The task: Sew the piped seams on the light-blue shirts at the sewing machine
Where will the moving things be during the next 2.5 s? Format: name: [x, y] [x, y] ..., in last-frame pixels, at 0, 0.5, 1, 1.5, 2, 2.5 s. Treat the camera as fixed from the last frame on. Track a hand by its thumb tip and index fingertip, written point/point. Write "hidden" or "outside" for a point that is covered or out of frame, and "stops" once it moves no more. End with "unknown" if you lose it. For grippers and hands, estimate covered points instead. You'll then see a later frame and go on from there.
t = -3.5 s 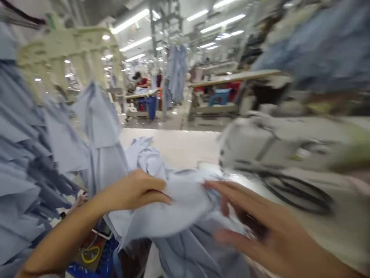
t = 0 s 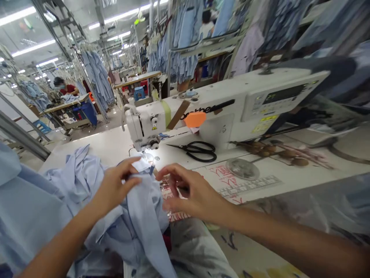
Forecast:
light-blue shirt with piping: [121, 205] [123, 189] [121, 187] [123, 191] [124, 188] [125, 187]
small black thread snips: [182, 188] [152, 162] [168, 171] [155, 160] [158, 172] [161, 178]
left hand: [139, 176]/[140, 158] [136, 180]/[146, 172] [132, 177]/[139, 171] [150, 168]/[150, 169] [138, 164]/[141, 160] [144, 162]/[146, 162]
right hand: [157, 207]/[159, 182] [144, 164]/[147, 170] [158, 173]/[152, 167] [153, 159]/[150, 158] [155, 169]/[153, 166] [156, 170]/[155, 172]

